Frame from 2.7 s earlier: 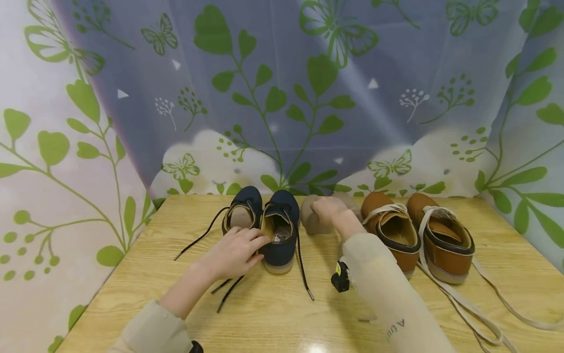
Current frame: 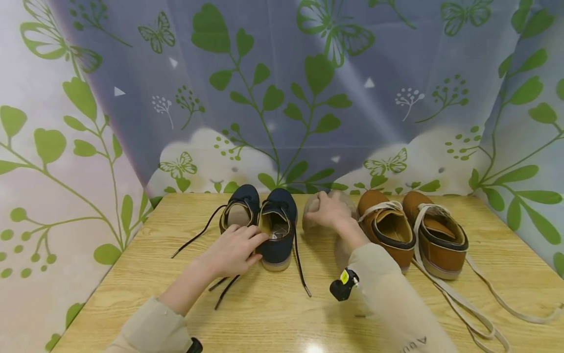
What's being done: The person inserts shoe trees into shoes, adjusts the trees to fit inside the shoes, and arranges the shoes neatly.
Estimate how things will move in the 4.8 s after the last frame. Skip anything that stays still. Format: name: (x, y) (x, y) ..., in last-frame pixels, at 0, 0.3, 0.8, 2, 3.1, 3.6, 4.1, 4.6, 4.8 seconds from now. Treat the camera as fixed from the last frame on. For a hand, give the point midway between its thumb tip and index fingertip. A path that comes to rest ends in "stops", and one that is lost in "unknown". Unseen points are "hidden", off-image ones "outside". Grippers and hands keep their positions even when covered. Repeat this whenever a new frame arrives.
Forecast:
beige shoe tree: (312, 212) (316, 209) (320, 202) (290, 219) (277, 224) (276, 224) stops
right hand: (312, 203) (315, 199) (318, 193) (293, 209) (278, 216) (276, 212) (272, 212) (274, 218) (274, 219)

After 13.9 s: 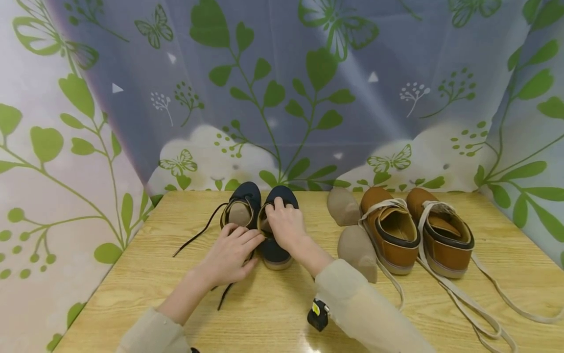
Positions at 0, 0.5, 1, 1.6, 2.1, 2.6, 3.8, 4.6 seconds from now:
left hand: (263, 244) (262, 245) (263, 245) (263, 243) (267, 240) (279, 240) (324, 241) (353, 255)
right hand: (273, 213) (270, 213) (273, 214) (275, 215) (286, 218) (306, 226) (389, 227) (404, 241)

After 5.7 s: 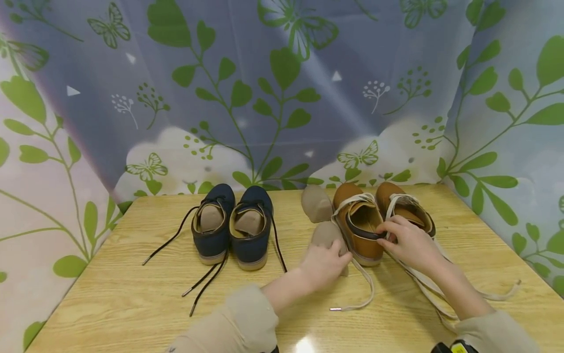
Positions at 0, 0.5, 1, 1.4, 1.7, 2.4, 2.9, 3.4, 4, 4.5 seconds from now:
beige shoe tree: (329, 243) (328, 242) (328, 241) (327, 238) (326, 238) (327, 240) (326, 236) (337, 228) (342, 211) (361, 198)
left hand: (341, 259) (345, 262) (344, 259) (343, 259) (343, 256) (345, 258) (343, 255) (333, 233) (337, 210) (356, 195)

